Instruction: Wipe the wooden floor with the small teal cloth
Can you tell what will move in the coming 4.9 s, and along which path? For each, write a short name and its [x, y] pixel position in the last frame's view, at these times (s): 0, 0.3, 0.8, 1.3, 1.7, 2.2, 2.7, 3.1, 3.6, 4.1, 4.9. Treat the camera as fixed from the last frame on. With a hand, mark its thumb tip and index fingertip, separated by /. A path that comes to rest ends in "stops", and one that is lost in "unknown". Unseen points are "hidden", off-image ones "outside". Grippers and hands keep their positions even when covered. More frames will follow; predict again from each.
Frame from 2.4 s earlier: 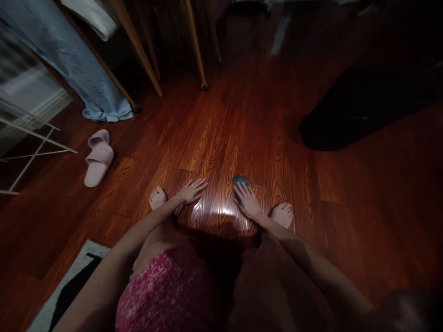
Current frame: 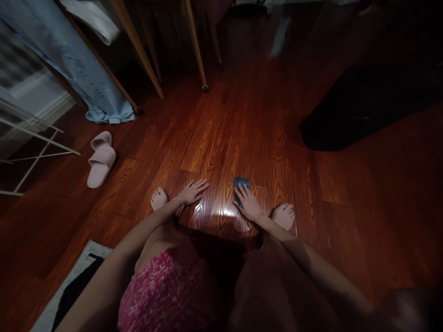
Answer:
small teal cloth: [242, 191] [243, 184] [236, 189] [231, 197] [243, 190] [250, 186] [250, 185] [231, 197] [232, 201] [235, 200] [233, 194]
right hand: [233, 202]/[232, 187] [236, 193]/[235, 180] [231, 199]/[228, 186] [229, 207]/[222, 195] [237, 200]/[235, 187] [241, 194]/[243, 181] [242, 194]/[242, 180] [231, 207]/[224, 196] [232, 212]/[225, 201] [236, 211]/[228, 199] [232, 204]/[225, 193]

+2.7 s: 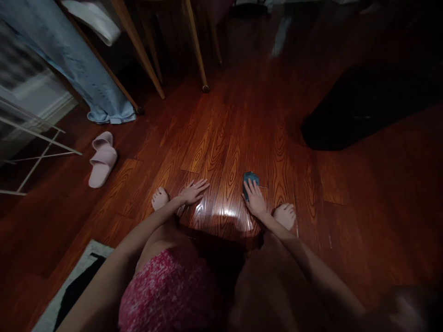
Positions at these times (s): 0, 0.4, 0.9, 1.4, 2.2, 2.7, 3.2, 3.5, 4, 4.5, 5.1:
small teal cloth: [251, 185] [232, 197] [232, 201] [236, 200] [233, 194] [268, 170] [223, 186] [260, 174] [230, 189] [260, 174] [239, 174]
right hand: [243, 194]/[243, 180] [232, 207]/[225, 196] [233, 212]/[225, 201] [237, 211]/[228, 199] [233, 204]/[225, 193] [256, 172]/[263, 165] [221, 195]/[216, 185] [251, 177]/[254, 167] [227, 200]/[223, 188] [250, 179]/[254, 168] [234, 182]/[232, 172]

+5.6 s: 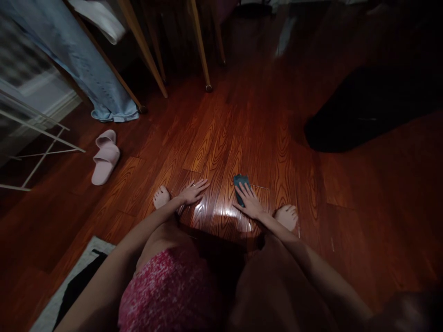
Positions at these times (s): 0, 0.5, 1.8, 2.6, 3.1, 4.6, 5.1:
small teal cloth: [242, 190] [238, 192] [238, 192] [238, 192] [238, 192] [251, 166] [271, 164]
right hand: [232, 203]/[234, 186] [282, 205]/[281, 191] [286, 212]/[287, 206] [286, 212]/[286, 204] unknown

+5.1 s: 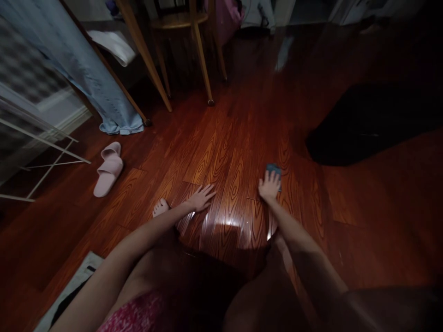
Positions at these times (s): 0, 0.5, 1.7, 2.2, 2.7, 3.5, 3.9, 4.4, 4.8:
small teal cloth: [273, 177] [247, 177] [250, 198] [238, 204] [247, 199] [250, 195] [253, 202] [266, 202] [261, 208]
left hand: [210, 203]/[217, 192] [218, 229]/[229, 214] [223, 234]/[236, 233] [223, 234]/[236, 233] [223, 234]/[235, 233] [223, 233]/[234, 232] [223, 233]/[234, 232] [226, 229]/[236, 222] [235, 220]/[243, 211]
right hand: [261, 179]/[267, 172] [243, 186]/[242, 177] [246, 208]/[245, 193] [239, 217]/[229, 200] [243, 211]/[239, 193] [247, 209]/[243, 191] [249, 215]/[245, 196] [260, 215]/[258, 196] [257, 220]/[254, 200]

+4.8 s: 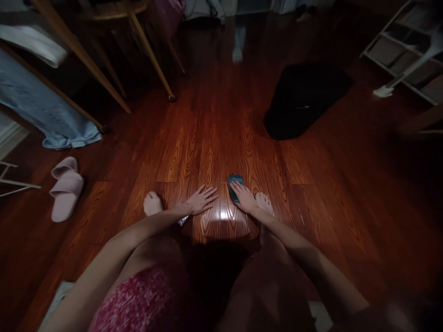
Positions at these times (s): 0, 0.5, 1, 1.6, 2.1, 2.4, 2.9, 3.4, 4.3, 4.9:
small teal cloth: [236, 189] [227, 194] [272, 188] [260, 170] [238, 186] [252, 177] [230, 191] [243, 192] [244, 188] [251, 186]
right hand: [234, 201]/[229, 183] [231, 208]/[221, 192] [259, 196]/[263, 179] [252, 176]/[254, 165] [231, 195]/[230, 181] [245, 185]/[245, 172] [226, 202]/[221, 187] [233, 201]/[234, 186] [237, 199]/[235, 184] [241, 195]/[241, 181]

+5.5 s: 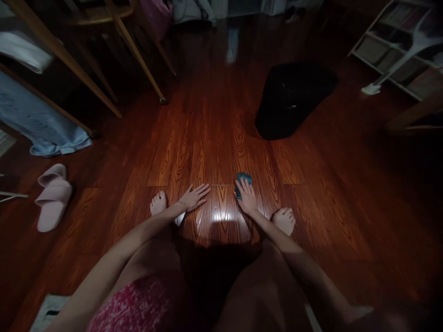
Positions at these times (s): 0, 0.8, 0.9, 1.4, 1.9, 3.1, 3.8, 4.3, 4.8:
small teal cloth: [243, 186] [251, 189] [240, 197] [233, 195] [213, 223] [225, 205] [225, 208] [237, 201] [249, 194]
right hand: [235, 195]/[234, 182] [240, 198]/[243, 183] [234, 210]/[231, 193] [229, 214]/[219, 198] [223, 236]/[206, 228] [231, 218]/[218, 205] [233, 221]/[218, 209] [235, 214]/[228, 200] [243, 208]/[238, 190]

